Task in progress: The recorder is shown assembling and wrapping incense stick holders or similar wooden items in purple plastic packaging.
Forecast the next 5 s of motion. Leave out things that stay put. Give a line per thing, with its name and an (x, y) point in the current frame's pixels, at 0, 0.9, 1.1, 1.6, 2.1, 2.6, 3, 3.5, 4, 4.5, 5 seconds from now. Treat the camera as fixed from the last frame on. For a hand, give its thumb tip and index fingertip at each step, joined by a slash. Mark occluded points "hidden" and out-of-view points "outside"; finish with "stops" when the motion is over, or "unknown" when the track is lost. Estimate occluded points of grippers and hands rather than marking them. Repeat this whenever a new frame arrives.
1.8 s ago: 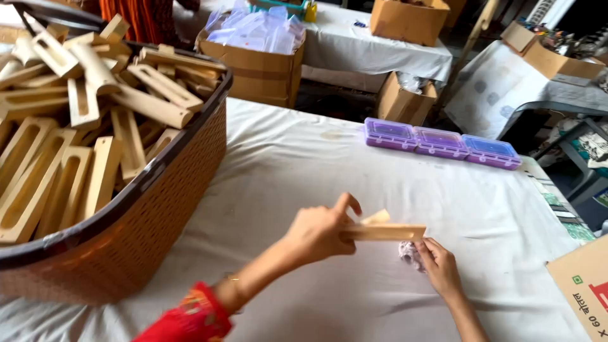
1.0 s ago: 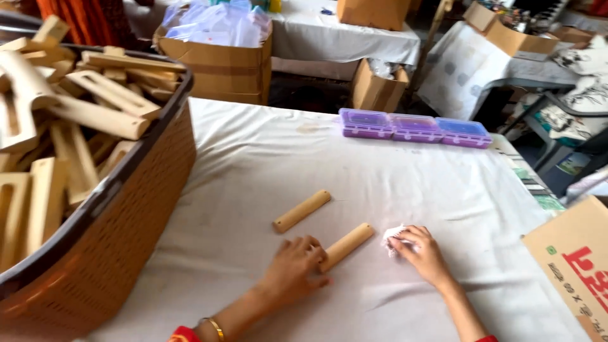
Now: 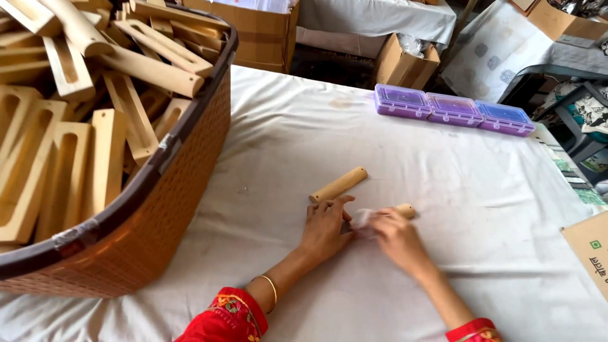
slotted wooden incense holder: (383, 218) (390, 222) (385, 221) (377, 220) (380, 225) (390, 233) (394, 233) (396, 230) (403, 220) stops
small pale pink cloth: (365, 221) (384, 218) (360, 223) (362, 231) (374, 234) (387, 229) (360, 229) stops
left hand: (355, 236)/(351, 199) (357, 237)/(352, 200) (359, 234)/(350, 199) (355, 235)/(350, 202) (356, 238)/(351, 204) (358, 239)/(347, 224) (356, 238)/(342, 223) stops
right hand: (380, 232)/(370, 219) (379, 227)/(385, 222) (365, 229)/(360, 215) (369, 231)/(364, 220) (378, 230)/(366, 218) (385, 228)/(375, 215) (366, 236)/(354, 225) (366, 237)/(357, 226) stops

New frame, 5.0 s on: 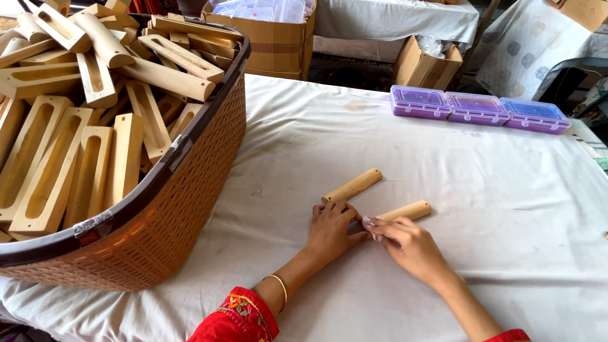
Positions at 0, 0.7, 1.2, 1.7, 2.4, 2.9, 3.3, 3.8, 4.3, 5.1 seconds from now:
small pale pink cloth: (371, 228) (394, 224) (385, 227) (382, 225) (422, 216) (431, 215) (401, 225) (395, 224) (406, 220) (372, 234)
right hand: (382, 237)/(373, 229) (398, 228)/(392, 218) (389, 232)/(382, 221) (388, 233)/(381, 220) (422, 219)/(416, 211) (434, 216)/(428, 207) (409, 227)/(397, 214) (399, 229)/(392, 221) (410, 227)/(405, 222) (383, 236)/(373, 225)

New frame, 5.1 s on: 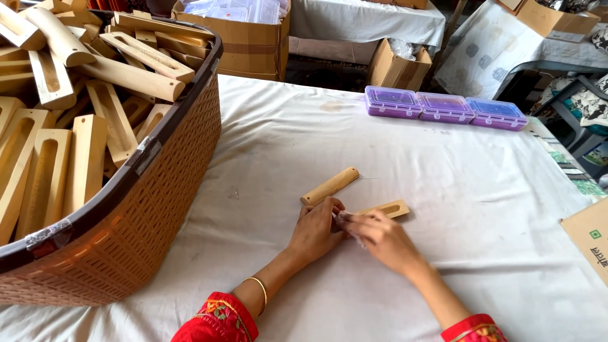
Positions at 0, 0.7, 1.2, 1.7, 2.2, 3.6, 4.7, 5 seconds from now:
small pale pink cloth: (350, 227) (395, 210) (390, 218) (403, 219) (397, 213) (378, 216) (402, 212) (357, 215)
right hand: (360, 229)/(350, 218) (395, 216)/(385, 207) (390, 214)/(381, 209) (396, 212)/(388, 206) (395, 214)/(387, 205) (383, 222)/(374, 214) (402, 211)/(396, 202) (368, 222)/(354, 218)

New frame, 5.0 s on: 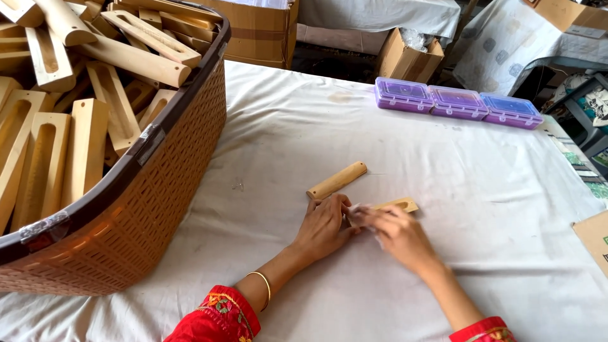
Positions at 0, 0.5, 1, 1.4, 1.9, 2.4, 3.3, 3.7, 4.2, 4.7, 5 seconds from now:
small pale pink cloth: (363, 218) (359, 222) (380, 220) (367, 224) (378, 225) (377, 218) (360, 227) (383, 222) (386, 218) (416, 212) (426, 218)
left hand: (358, 231)/(347, 206) (353, 230)/(345, 205) (357, 231)/(347, 206) (357, 233)/(347, 207) (357, 232)/(345, 207) (355, 233)/(345, 208) (355, 234)/(347, 208) (355, 234)/(346, 209) (357, 233)/(345, 208) (351, 222)/(343, 211) (346, 213)/(347, 211)
right hand: (374, 225)/(360, 220) (365, 230)/(356, 215) (383, 224)/(373, 215) (373, 229)/(366, 221) (380, 233)/(367, 220) (384, 232)/(365, 214) (368, 228)/(361, 223) (389, 219)/(379, 211) (391, 227)/(380, 210) (422, 209)/(413, 199) (414, 233)/(413, 211)

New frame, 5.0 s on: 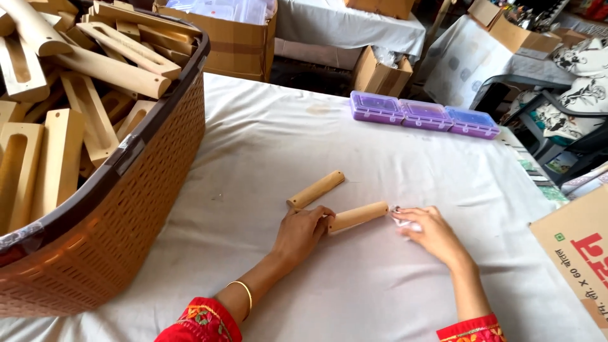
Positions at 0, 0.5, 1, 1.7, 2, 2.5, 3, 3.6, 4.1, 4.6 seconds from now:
small pale pink cloth: (406, 221) (362, 229) (364, 230) (383, 223) (337, 225) stops
left hand: (330, 219)/(330, 218) (336, 242)/(331, 225) stops
right hand: (395, 236)/(393, 215) (366, 233)/(353, 219) (370, 230)/(358, 218) (387, 221)/(376, 207) (345, 241)/(334, 222) (342, 237)/(332, 222) (349, 235)/(338, 224) (346, 237)/(339, 228) stops

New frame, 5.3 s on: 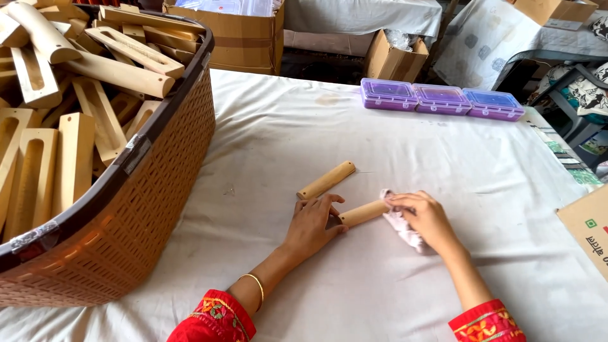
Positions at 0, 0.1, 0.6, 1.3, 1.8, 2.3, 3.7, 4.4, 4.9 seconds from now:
small pale pink cloth: (403, 224) (401, 226) (409, 221) (393, 202) (380, 218) (357, 229) (369, 215) (377, 217) (375, 218)
left hand: (345, 230)/(340, 202) (346, 230)/(339, 202) (346, 230)/(341, 203) (344, 220)/(341, 202) (343, 220)/(340, 215) (347, 229)/(340, 205) stops
right hand: (398, 213)/(385, 202) (395, 213)/(385, 203) (409, 211)/(399, 201) (401, 205)/(398, 195) (391, 213)/(381, 202) (360, 224)/(357, 210) (382, 215)/(372, 204) (374, 220)/(371, 212) (369, 222)/(366, 214)

